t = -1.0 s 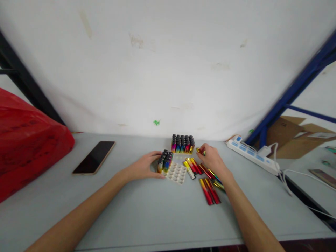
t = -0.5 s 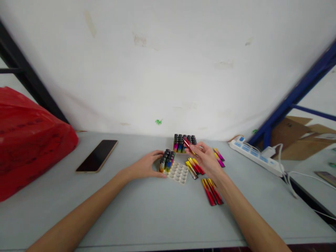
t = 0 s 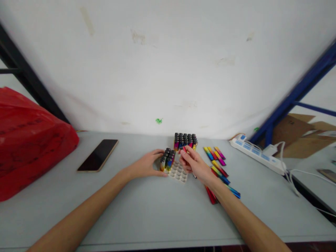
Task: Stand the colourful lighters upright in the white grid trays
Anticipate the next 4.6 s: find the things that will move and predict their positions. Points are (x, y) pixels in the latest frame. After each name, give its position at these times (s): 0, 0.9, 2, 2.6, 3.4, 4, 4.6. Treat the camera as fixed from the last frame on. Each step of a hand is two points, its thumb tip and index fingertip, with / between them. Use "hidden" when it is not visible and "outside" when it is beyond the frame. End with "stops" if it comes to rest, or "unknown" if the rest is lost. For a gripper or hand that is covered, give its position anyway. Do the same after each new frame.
red and gold lighter: (185, 151) (177, 161) (166, 167) stops
silver and gold lighter: hidden hidden hidden (192, 169) (185, 148) (181, 158) (186, 152)
right hand: (181, 151)/(181, 156) (175, 160)/(178, 168) (182, 155)/(186, 162) (188, 163)/(187, 158) (190, 147)/(195, 149) (181, 158)/(177, 150) (181, 152)/(180, 151)

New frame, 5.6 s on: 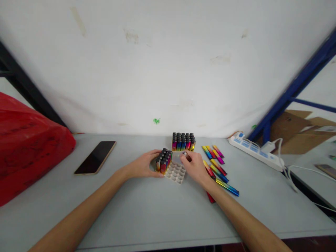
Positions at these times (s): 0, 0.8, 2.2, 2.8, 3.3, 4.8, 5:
silver and gold lighter: (186, 156) (176, 158) (174, 158) (174, 158) (174, 158) hidden hidden
red and gold lighter: hidden hidden (193, 151) (189, 149) (187, 149) (180, 158) (175, 159)
right hand: (180, 155)/(187, 163) (174, 157)/(177, 162) (194, 147)/(196, 148) (190, 150)/(189, 146) (183, 146)/(185, 159) (174, 160)/(180, 162) (171, 163)/(177, 164)

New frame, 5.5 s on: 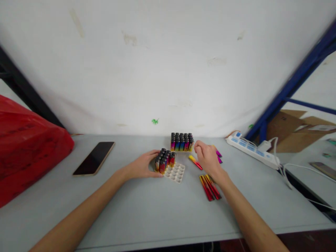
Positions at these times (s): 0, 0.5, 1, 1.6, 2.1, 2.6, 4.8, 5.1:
magenta and gold lighter: (218, 153) (218, 153) (218, 153) (218, 153) hidden hidden (184, 155) (183, 150)
blue and gold lighter: (205, 152) (205, 152) (205, 152) (205, 152) (202, 146) (197, 150) (197, 154) (197, 154)
red and gold lighter: (206, 188) (206, 188) (206, 188) (204, 183) (193, 165) (190, 167) stops
red and gold lighter: (196, 163) (196, 163) (196, 163) (196, 163) (191, 155) (183, 157) stops
red and gold lighter: (212, 188) (212, 188) (212, 188) (211, 185) (201, 170) (197, 170) stops
blue and gold lighter: (224, 186) (224, 186) (223, 184) hidden hidden (213, 177) hidden hidden
right hand: (197, 146)/(193, 152) (219, 160)/(213, 165) (224, 177)/(220, 182) (204, 192)/(202, 171) (197, 161)/(198, 149) (201, 158)/(198, 151) (182, 146)/(181, 160) (181, 153)/(179, 153)

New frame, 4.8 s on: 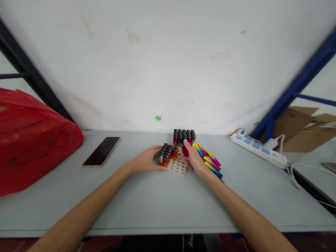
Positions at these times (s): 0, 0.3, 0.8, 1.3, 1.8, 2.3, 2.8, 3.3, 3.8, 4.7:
magenta and gold lighter: (185, 150) (184, 145) (176, 154) (174, 157) (174, 157) (174, 157) (174, 157) (174, 157) hidden hidden
blue and gold lighter: (198, 150) (198, 150) (198, 150) (198, 150) (204, 140) (200, 145) (187, 152) (186, 153) (177, 164) (173, 161)
right hand: (184, 141)/(182, 155) (182, 147)/(181, 148) (172, 157)/(177, 159) (197, 144)/(199, 146) (204, 142)/(206, 142) (200, 134)/(196, 142) (179, 149)/(186, 159) (180, 151)/(185, 158) (174, 157)/(182, 164) (173, 157)/(181, 161)

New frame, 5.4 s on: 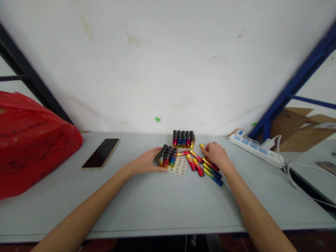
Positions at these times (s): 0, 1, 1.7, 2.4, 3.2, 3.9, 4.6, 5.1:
red and gold lighter: (204, 149) (189, 148) (187, 155) (179, 165) (172, 162) stops
red and gold lighter: (197, 157) (197, 157) (197, 157) (197, 157) (197, 157) (197, 157) (197, 150) (196, 146)
right hand: (203, 149)/(207, 150) (188, 142)/(184, 145) (180, 152)/(185, 161) (175, 160)/(180, 165) (170, 166)/(177, 166) (199, 139)/(200, 149) (197, 151)/(198, 150) (193, 141)/(196, 149)

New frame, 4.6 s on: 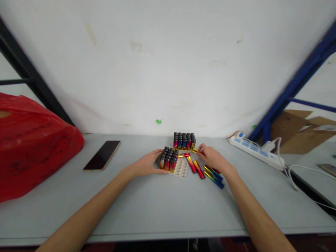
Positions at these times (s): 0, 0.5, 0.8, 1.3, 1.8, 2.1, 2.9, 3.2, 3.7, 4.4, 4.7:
red and gold lighter: (198, 152) (197, 148) (192, 149) (193, 153) (191, 151) (183, 152) (177, 155) stops
red and gold lighter: (192, 165) (192, 165) (192, 165) (192, 165) (192, 165) (192, 165) (192, 165) (192, 165) (194, 157) (191, 147) (192, 147)
right hand: (198, 153)/(199, 152) (193, 143)/(197, 151) (190, 145)/(187, 150) (191, 146)/(195, 158) (192, 143)/(185, 155) (184, 150)/(182, 149) (187, 150)/(186, 153) (189, 160)/(190, 156) (193, 152)/(189, 149) (191, 147)/(188, 141) (190, 144)/(190, 148)

